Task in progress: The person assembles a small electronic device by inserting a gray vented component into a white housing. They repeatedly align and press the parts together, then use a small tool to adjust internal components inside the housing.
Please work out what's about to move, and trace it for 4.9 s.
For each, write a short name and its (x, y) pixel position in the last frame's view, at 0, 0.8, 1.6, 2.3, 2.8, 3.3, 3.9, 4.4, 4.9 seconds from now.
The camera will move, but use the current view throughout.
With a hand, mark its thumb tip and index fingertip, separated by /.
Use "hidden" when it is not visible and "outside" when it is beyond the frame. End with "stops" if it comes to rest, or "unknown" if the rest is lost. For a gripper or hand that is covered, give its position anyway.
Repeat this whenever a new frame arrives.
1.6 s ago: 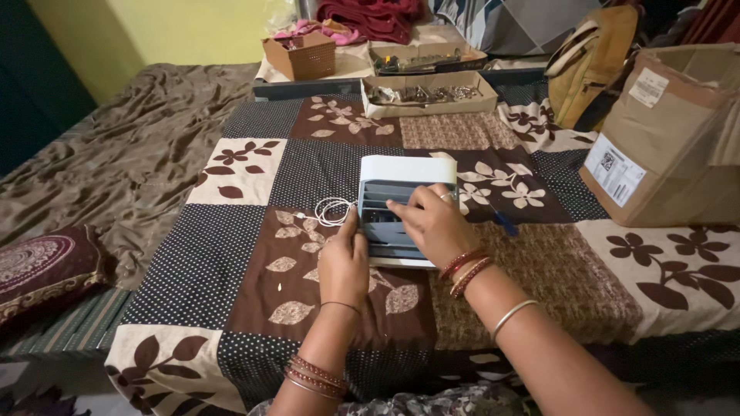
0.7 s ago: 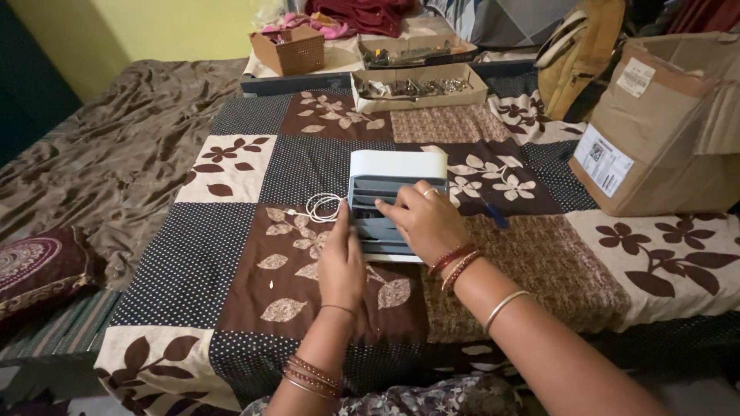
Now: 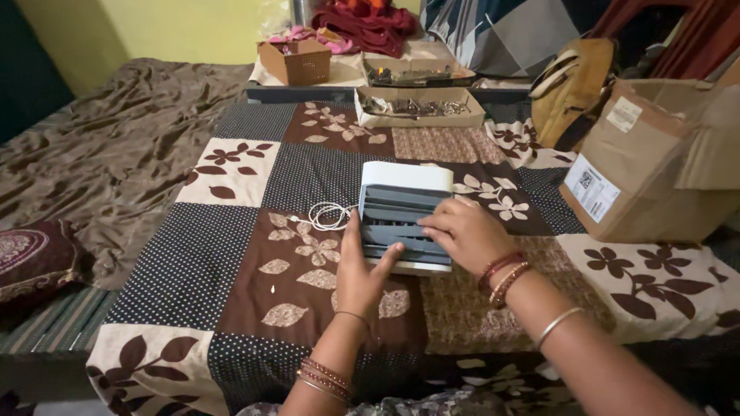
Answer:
gray plastic vent slat: (402, 231) (398, 226) (396, 217) (395, 216) (392, 217) stops
left hand: (400, 246)/(352, 211) (368, 225)/(354, 215) (367, 219)/(357, 205) stops
right hand: (429, 233)/(422, 224) (409, 226)/(410, 218) (399, 217)/(407, 215) (398, 217)/(407, 216) (397, 218)/(405, 219) (398, 219)/(405, 219) (398, 221)/(406, 221) (397, 219)/(405, 221) (385, 223)/(394, 219)

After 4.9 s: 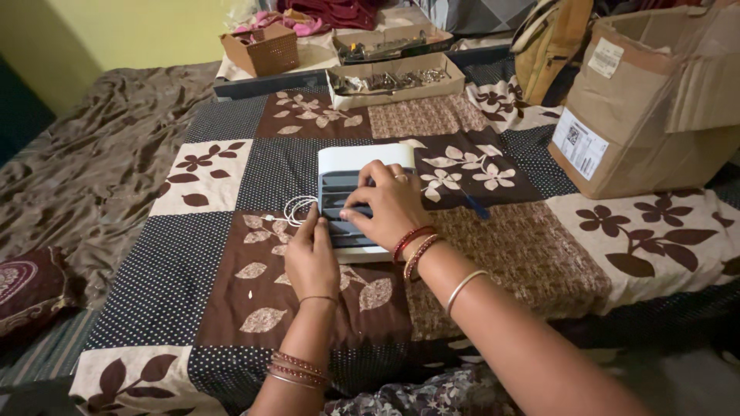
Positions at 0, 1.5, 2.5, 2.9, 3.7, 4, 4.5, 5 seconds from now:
right hand: (344, 218)/(353, 213) (344, 215)/(351, 215) (368, 214)/(367, 211) (366, 215)/(362, 213) (364, 207)/(372, 203) stops

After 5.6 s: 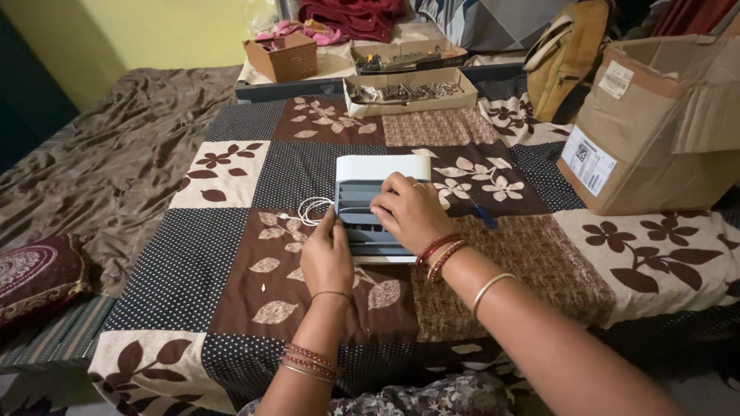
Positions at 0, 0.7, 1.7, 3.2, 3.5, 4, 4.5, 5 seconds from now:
gray plastic vent slat: (368, 211) (368, 212) (372, 213) (371, 229) (380, 221) (387, 223) (413, 231) (423, 234)
left hand: (337, 222)/(334, 206) (337, 221)/(332, 205) (348, 232)/(327, 209) (353, 243)/(324, 214) (352, 248)/(322, 208) (370, 239)/(370, 234) (397, 246)/(389, 242) (399, 232)/(395, 233)
right hand: (375, 212)/(377, 210) (376, 213)/(378, 210) (380, 215)/(380, 205) (387, 231)/(391, 229) (402, 224)/(403, 220) (430, 230)/(441, 218) (441, 243)/(448, 224) (447, 243)/(448, 225)

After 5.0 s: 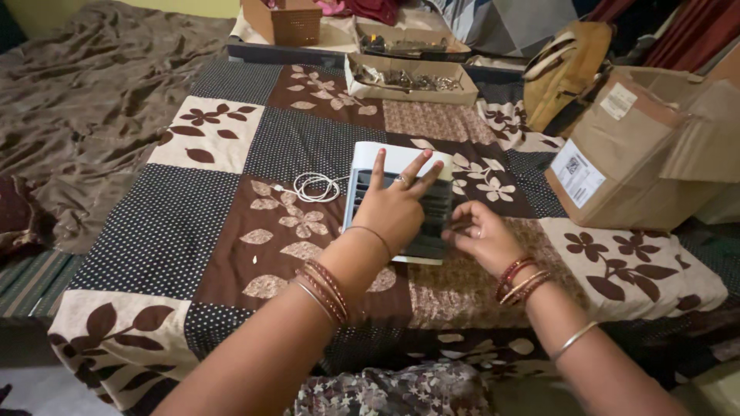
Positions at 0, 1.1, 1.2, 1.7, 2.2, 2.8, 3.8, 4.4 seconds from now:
white mini air cooler with gray vents: (400, 202) (399, 198) (401, 199) (398, 194) (390, 185) (392, 187) (396, 193) (399, 195)
gray plastic vent slat: (430, 225) (430, 218) (432, 218) (449, 202) (409, 201) (433, 163) (391, 205) (391, 204)
left hand: (410, 220)/(405, 221) (402, 220)/(413, 204) (401, 222)/(413, 207) (422, 203)/(424, 199) (402, 216)/(402, 208) (372, 174)/(342, 168) (359, 225)/(343, 192) (361, 225)/(346, 191)
right hand: (451, 237)/(454, 219) (452, 234)/(459, 215) (452, 233)/(459, 214) (449, 231)/(456, 210) (422, 220)/(419, 210) (452, 183)/(444, 180) (405, 215)/(411, 203) (403, 214)/(408, 203)

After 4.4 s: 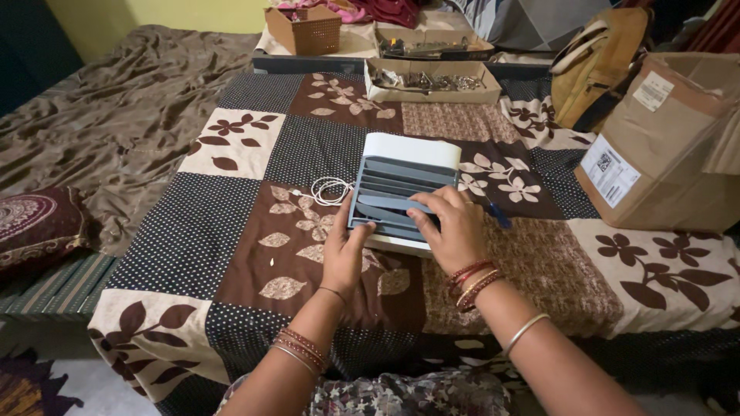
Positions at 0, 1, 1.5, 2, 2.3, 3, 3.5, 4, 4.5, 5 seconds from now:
gray plastic vent slat: (397, 203) (398, 204) (405, 209) (415, 210) (417, 209) (435, 214) (443, 210) stops
left hand: (368, 225)/(355, 192) (368, 226)/(356, 192) (390, 213)/(386, 193) (402, 216)/(394, 206) (399, 217)/(393, 207) (428, 226)/(425, 223) (430, 222)/(425, 220) stops
right hand: (408, 212)/(414, 202) (409, 213)/(412, 199) (412, 219)/(412, 204) (430, 230)/(447, 193) (457, 220)/(454, 209) (470, 223)/(472, 207) (462, 213)/(464, 214) (464, 211)/(461, 208) (463, 212)/(459, 207) (463, 215)/(466, 207)

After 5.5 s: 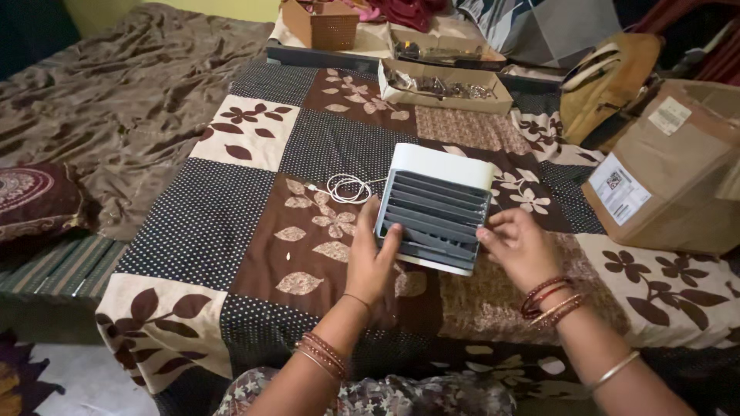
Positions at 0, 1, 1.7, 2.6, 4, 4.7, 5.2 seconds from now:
gray plastic vent slat: (432, 221) (456, 225) (472, 228) (479, 231) (483, 226) stops
left hand: (396, 224)/(368, 194) (425, 230)/(434, 232) (453, 242)/(451, 239) (461, 250)/(460, 252) (469, 235)/(472, 234) (469, 225)/(484, 213) (464, 230)/(467, 234)
right hand: (480, 233)/(492, 225) (472, 247)/(477, 239) (485, 241)/(487, 216) (483, 247)/(477, 231) (489, 247)/(484, 229) stops

